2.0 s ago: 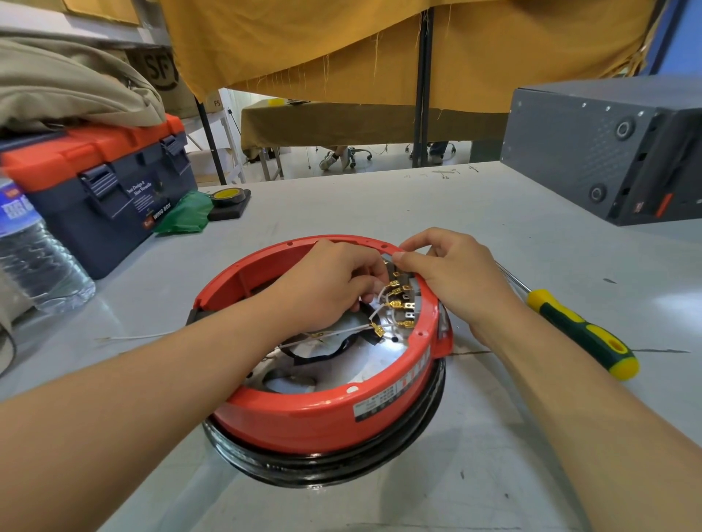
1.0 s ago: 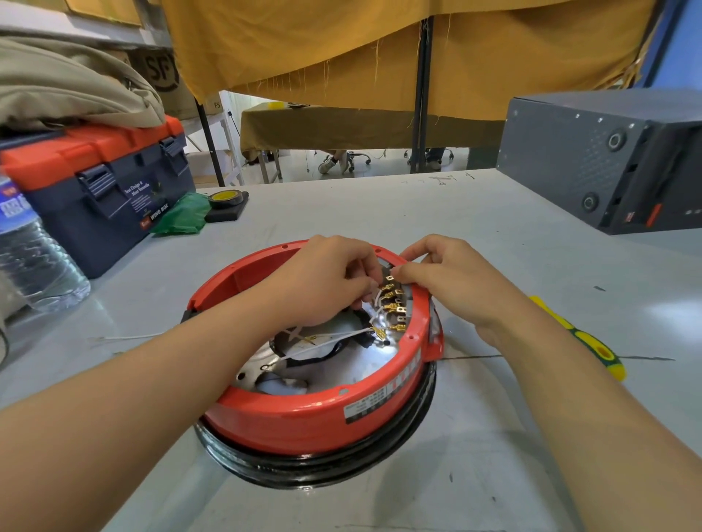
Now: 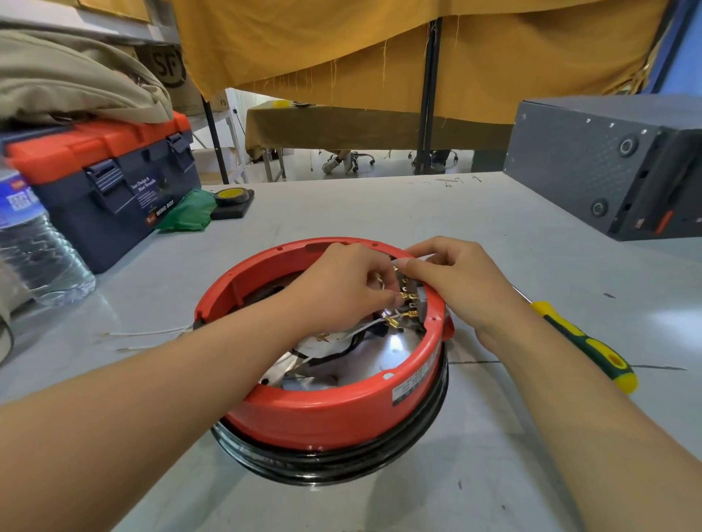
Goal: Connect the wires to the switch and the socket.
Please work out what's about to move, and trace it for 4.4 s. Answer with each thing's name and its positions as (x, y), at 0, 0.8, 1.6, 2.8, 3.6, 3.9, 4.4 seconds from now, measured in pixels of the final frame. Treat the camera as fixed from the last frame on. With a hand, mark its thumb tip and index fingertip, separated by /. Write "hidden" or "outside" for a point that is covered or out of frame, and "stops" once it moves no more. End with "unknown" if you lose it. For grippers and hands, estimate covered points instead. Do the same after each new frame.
left hand: (404, 295)/(396, 299) (399, 288)/(389, 296) (382, 283)/(400, 289) (385, 285)/(393, 292) stops
right hand: (394, 256)/(395, 257) (398, 257)/(396, 256) (399, 254)/(396, 255) (402, 252)/(397, 256) (402, 250)/(401, 233) (402, 249)/(403, 234) (401, 267)/(394, 252)

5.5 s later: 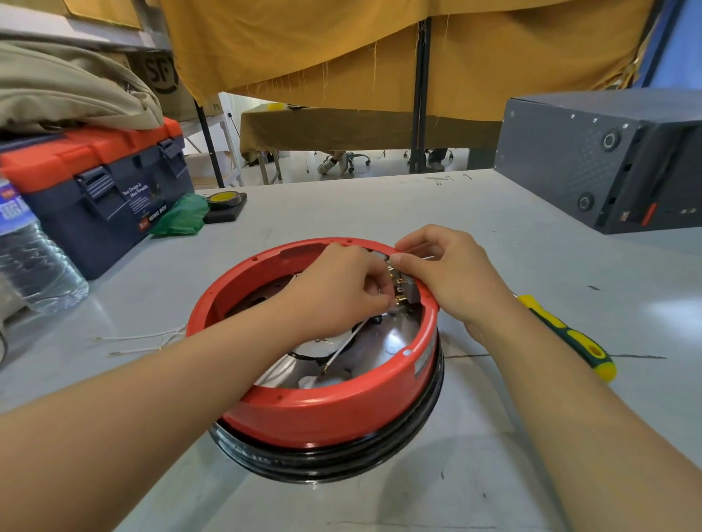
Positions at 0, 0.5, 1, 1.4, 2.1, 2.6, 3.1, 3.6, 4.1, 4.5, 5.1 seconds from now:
white wire with ring terminal: (346, 343) (346, 349) (359, 350) (377, 344) (387, 332) (385, 332) (385, 333) (385, 333) (388, 330) (391, 329) (367, 358)
left hand: (392, 297)/(392, 301) (390, 291)/(388, 297) (391, 287)/(388, 293) (397, 285)/(391, 291) (382, 288)/(397, 290) (381, 288)/(390, 292) (382, 288)/(390, 294) (382, 287)/(389, 291) (384, 288)/(389, 292) (383, 286)/(392, 291) (284, 267)/(297, 262)
right hand: (391, 251)/(393, 247) (393, 250)/(393, 244) (394, 250)/(392, 244) (395, 250)/(393, 244) (393, 249)/(393, 243) (396, 248)/(390, 249) (401, 244)/(391, 254) (396, 246)/(388, 250) (397, 243)/(391, 244) (392, 250)/(389, 255) (387, 268)/(378, 248)

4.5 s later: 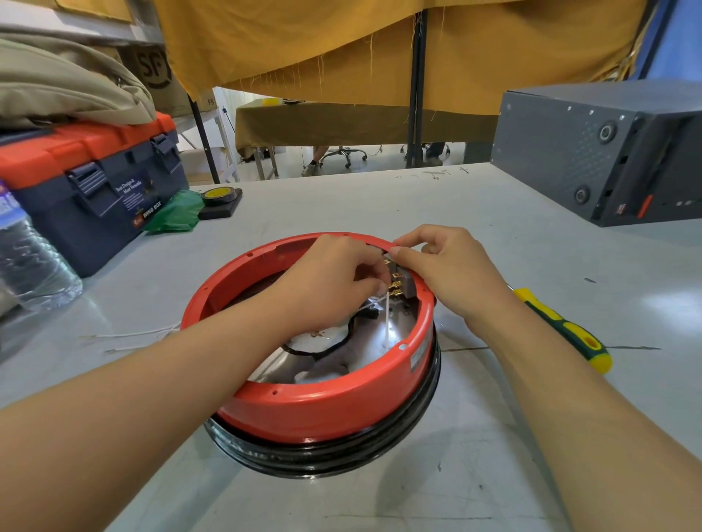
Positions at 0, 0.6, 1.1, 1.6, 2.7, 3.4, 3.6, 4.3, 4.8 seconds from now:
round red and black cooker base: (311, 352) (320, 348) (337, 362) (343, 359) (317, 358) (315, 370) (314, 371) (297, 364) (298, 366)
white wire with ring terminal: (387, 322) (330, 371) stops
white wire with two brass spade terminals: hidden hidden (173, 328) (164, 324) (129, 290) (238, 294) (276, 303) (316, 303) (318, 310)
left hand: (379, 280)/(389, 285) (279, 262)/(292, 257) (179, 312)/(188, 300) (175, 322)/(180, 319) (147, 285)/(147, 276) (264, 261)/(276, 263) (297, 271)/(310, 271) (345, 272)/(348, 276) (358, 277)/(359, 283)
right hand: (388, 244)/(386, 249) (384, 262)/(375, 242) (388, 269)/(369, 248) (388, 268)/(364, 250) (382, 267)/(365, 243) (380, 248)/(374, 254) (378, 258)/(361, 245) (379, 254)/(357, 246) (366, 256)/(353, 252)

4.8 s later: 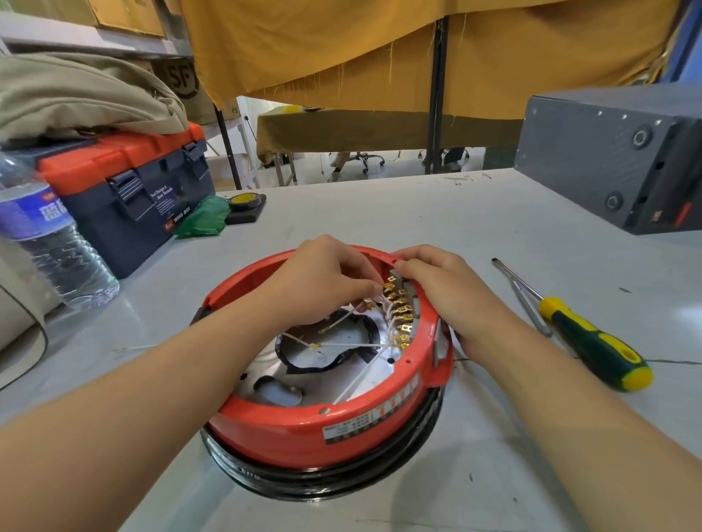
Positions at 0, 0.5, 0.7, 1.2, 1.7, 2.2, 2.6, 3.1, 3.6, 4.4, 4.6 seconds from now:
white wire with two brass spade terminals: (346, 315) (349, 316) (351, 318) (360, 319) (363, 317) (362, 317) (362, 317) (362, 321) (360, 325) (370, 327) (373, 328)
left hand: (385, 283)/(386, 289) (377, 281)/(380, 287) (377, 281)/(378, 289) (381, 282)/(383, 290) (382, 283)/(386, 293) (382, 281)/(388, 289) (381, 274)/(383, 282) (390, 300)/(390, 293) (395, 304)/(393, 301) (397, 296)/(387, 301) (398, 294)/(388, 301)

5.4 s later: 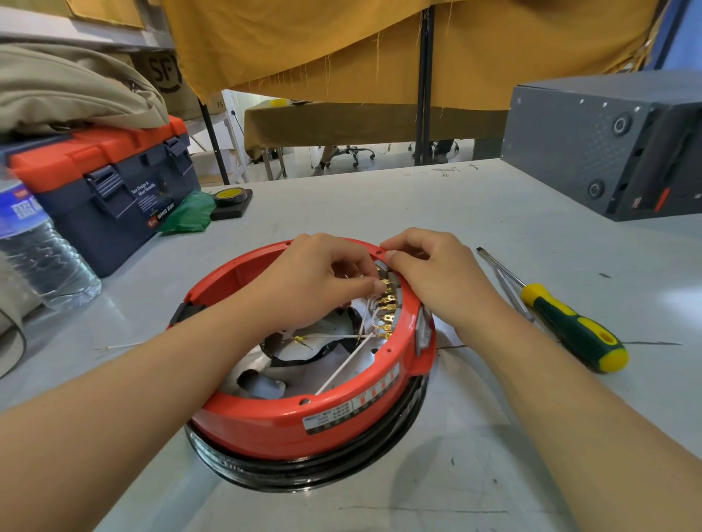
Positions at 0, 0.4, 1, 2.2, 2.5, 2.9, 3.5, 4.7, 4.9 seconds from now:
round red and black cooker base: (306, 362) (308, 361) (309, 361) (311, 359) (315, 350) (336, 342) (341, 342) (322, 332) (314, 333)
white wire with two brass spade terminals: (365, 314) (368, 307) (365, 307) (365, 295) stops
short white wire with brass terminals: hidden hidden hidden hidden (153, 345) (169, 309) (188, 318) (194, 257) (256, 264)
left hand: (386, 281)/(382, 289) (371, 280)/(387, 283) (372, 281)/(386, 286) (343, 242)/(346, 244) (225, 236)/(234, 233) (199, 310)/(207, 304) (198, 310)/(200, 313) (215, 257)/(221, 246) (272, 262)/(285, 254)
right hand: (387, 248)/(372, 246) (382, 246)/(375, 244) (385, 245)/(376, 247) (378, 260)/(374, 246) (384, 259)/(371, 241) (396, 258)/(383, 238) (399, 258)/(382, 239) (390, 254)/(390, 245) (384, 247)/(385, 236)

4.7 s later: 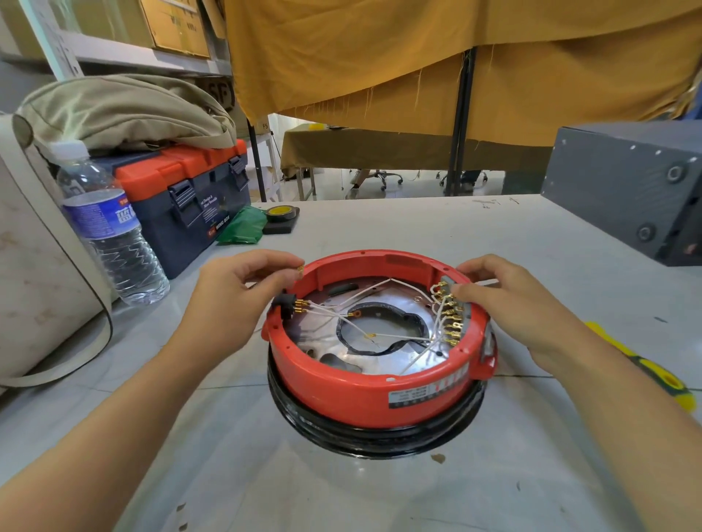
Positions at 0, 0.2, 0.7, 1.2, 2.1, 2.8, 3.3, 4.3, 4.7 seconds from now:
round red and black cooker base: (378, 349) (371, 349) (368, 360) (364, 360) (365, 360) (363, 360) (364, 359) (370, 359) (386, 349)
short white wire with brass terminals: (294, 271) (352, 281) (433, 291) (431, 298) (433, 299) (431, 298) (431, 297) (418, 298) (418, 298)
left hand: (293, 271)/(304, 262) (348, 279)/(365, 274) (439, 287)/(441, 287) (434, 301)/(434, 303) (440, 302)/(440, 306) (441, 300)/(443, 303) (441, 299)/(442, 304) (413, 281)/(428, 283) (264, 276)/(281, 270)
right hand: (450, 281)/(449, 272) (445, 274)/(444, 263) (441, 275)/(436, 267) (440, 273)/(435, 268) (439, 273)/(434, 266) (452, 269)/(440, 270) (450, 267)/(442, 259) (445, 278)/(440, 264) (454, 273)/(447, 270)

